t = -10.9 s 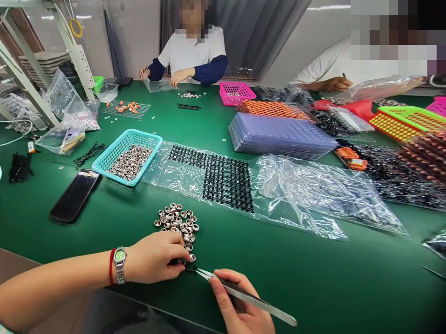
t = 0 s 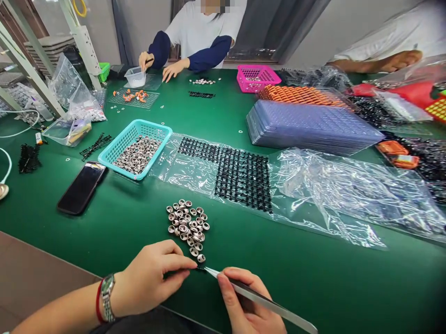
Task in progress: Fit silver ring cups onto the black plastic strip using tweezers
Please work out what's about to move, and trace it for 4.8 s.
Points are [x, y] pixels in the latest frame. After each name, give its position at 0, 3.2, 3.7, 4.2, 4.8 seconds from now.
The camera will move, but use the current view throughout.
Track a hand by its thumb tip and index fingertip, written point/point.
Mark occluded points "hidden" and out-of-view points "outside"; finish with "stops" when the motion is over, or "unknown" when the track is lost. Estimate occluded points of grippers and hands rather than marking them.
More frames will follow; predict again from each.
metal tweezers: [259, 300] [264, 292] [263, 297] [263, 302] [273, 300]
left hand: [185, 269]/[199, 269] [203, 299]/[200, 291] [205, 296]/[204, 297] stops

